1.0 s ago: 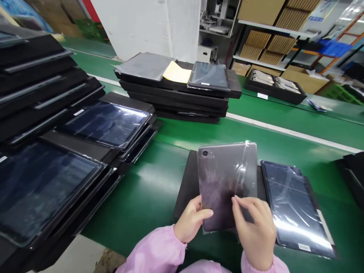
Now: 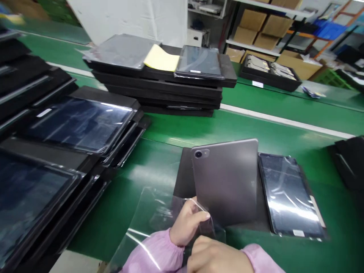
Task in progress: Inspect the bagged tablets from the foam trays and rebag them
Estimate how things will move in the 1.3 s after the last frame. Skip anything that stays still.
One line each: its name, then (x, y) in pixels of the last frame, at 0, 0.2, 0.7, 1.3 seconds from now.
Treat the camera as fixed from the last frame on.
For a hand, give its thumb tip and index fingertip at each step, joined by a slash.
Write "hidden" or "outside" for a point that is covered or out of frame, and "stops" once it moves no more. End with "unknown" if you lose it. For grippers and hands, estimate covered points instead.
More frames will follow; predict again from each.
gray tablet: (226, 182) (218, 178) (222, 173) (227, 187)
clear plastic tablet wrap: (156, 231) (152, 224) (173, 207) (227, 184)
left hand: (211, 213)/(212, 201) (208, 208)/(206, 197) (208, 207)/(203, 197) (211, 210)/(209, 192)
right hand: outside outside outside/(224, 271) (249, 224)/(244, 205)

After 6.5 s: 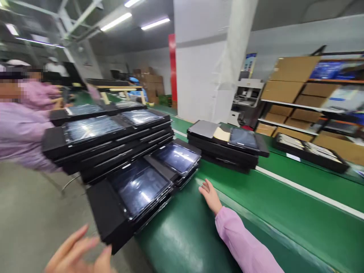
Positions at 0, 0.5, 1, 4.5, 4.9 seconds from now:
black foam tray: (159, 168) (161, 171) (171, 191) hidden (274, 269)
black-screen tablet: (176, 158) (181, 155) (182, 156) hidden (235, 230)
black-screen tablet: (139, 187) (143, 185) (168, 200) hidden outside
clear plastic film with label: (176, 158) (181, 155) (182, 156) hidden (223, 238)
clear plastic film with label: (139, 187) (143, 185) (168, 200) hidden outside
right hand: (199, 184)/(202, 177) (161, 198)/(157, 204) (192, 240)/(183, 233) unknown

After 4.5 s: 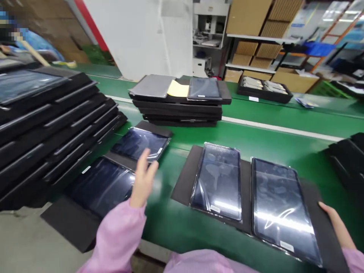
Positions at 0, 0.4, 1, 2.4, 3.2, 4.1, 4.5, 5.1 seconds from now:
clear plastic film with label: hidden (203, 180) (207, 183) (221, 186) (190, 177) (201, 177) (195, 178) (195, 178)
left hand: (156, 160)/(150, 149) (164, 185)/(168, 179) (177, 201)/(171, 180) (171, 210)/(170, 179) (183, 184)/(178, 169) (192, 187)/(204, 177) (224, 198)/(223, 180) (236, 218)/(225, 184)

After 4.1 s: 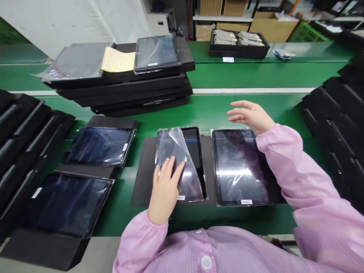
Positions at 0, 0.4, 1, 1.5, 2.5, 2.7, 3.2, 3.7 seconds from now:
black-screen tablet: (240, 167) (240, 167) (240, 167) (240, 167) (240, 167) (240, 167) (240, 167) (225, 185)
clear plastic film with label: (240, 167) (240, 167) (242, 168) (262, 175) (215, 165) (215, 164) (235, 166) (225, 184)
left hand: (168, 178)/(181, 163) (203, 179)/(202, 161) (219, 192)/(204, 165) (215, 194)/(206, 161) (215, 185)/(203, 161) (215, 183)/(201, 161) (218, 182)/(212, 163) (195, 191)/(191, 174)
right hand: (232, 112)/(229, 107) (249, 138)/(247, 130) (256, 142)/(257, 146) (284, 143)/(286, 147) (229, 124)/(221, 117) (236, 126)/(229, 118) (265, 169)/(263, 167) (253, 186)/(251, 173)

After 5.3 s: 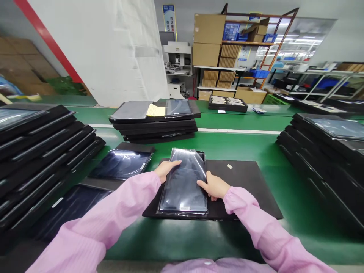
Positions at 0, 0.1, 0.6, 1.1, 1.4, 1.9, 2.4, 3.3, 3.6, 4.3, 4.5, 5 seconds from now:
black-screen tablet: (182, 190) (183, 188) (222, 158) (227, 164) (234, 155) (236, 164) (237, 160) (240, 159) (240, 159) (243, 167) (245, 166) (249, 173)
black-screen tablet: (184, 180) (186, 179) (221, 166) (223, 165) (229, 155) (232, 161) (233, 157) (236, 156) (236, 157) (239, 163) (241, 162) (245, 168)
clear plastic film with label: hidden hidden hidden hidden hidden hidden (241, 155) hidden hidden hidden hidden (255, 168)
clear plastic film with label: (184, 180) (186, 179) (221, 166) (220, 167) (226, 158) (229, 162) (230, 160) (232, 161) (232, 162) (233, 166) (235, 165) (237, 168)
left hand: (185, 161)/(181, 165) (188, 158)/(183, 162) (205, 161)/(196, 151) (198, 135)/(204, 145) (219, 122)/(222, 135) (224, 127)/(223, 140) (223, 124)/(223, 138) (227, 125)/(226, 137) (227, 125)/(227, 138) (233, 129)/(230, 141) (235, 128)/(229, 140) (239, 132)/(238, 144)
right hand: (196, 183)/(203, 182) (198, 183)/(206, 180) (224, 167)/(227, 168) (227, 174)/(232, 162) (224, 169)/(237, 145) (237, 176)/(242, 149) (247, 169)/(244, 148) (250, 177)/(247, 146) (250, 178)/(246, 146) (243, 180)/(244, 152) (242, 179)/(245, 152) (249, 180)/(249, 159)

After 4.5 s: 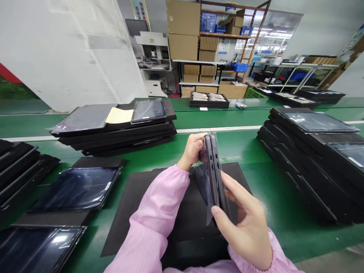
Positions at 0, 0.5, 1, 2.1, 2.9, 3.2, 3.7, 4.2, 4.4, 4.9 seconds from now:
black-screen tablet: (220, 182) (223, 191) (228, 201) (230, 209) (233, 209) (234, 211) (232, 209) (232, 187) (215, 182) (208, 175)
black-screen tablet: (212, 182) (215, 191) (220, 201) (222, 208) (224, 208) (225, 210) (224, 208) (222, 193) (209, 184) (204, 177)
clear plastic film with label: hidden (228, 188) hidden (237, 207) (238, 209) (239, 213) hidden hidden hidden hidden
clear plastic film with label: (205, 187) (207, 191) (211, 200) (214, 205) (214, 204) (214, 207) (213, 205) (218, 197) (205, 191) (201, 182)
left hand: (201, 140)/(202, 150) (205, 146)/(212, 154) (211, 158)/(219, 162) (216, 162)/(220, 166) (218, 162)/(219, 165) (220, 163)/(219, 167) (219, 162)/(222, 165) (193, 140)/(201, 152) (187, 123)/(195, 136) (192, 121)/(202, 134)
right hand: (214, 203)/(215, 170) (221, 205)/(219, 180) (229, 195)/(224, 186) (236, 193)/(231, 197) (238, 189)/(234, 198) (236, 193)/(235, 199) (236, 191)/(233, 195) (230, 216)/(236, 186) (215, 223)/(221, 195) (214, 202)/(211, 180)

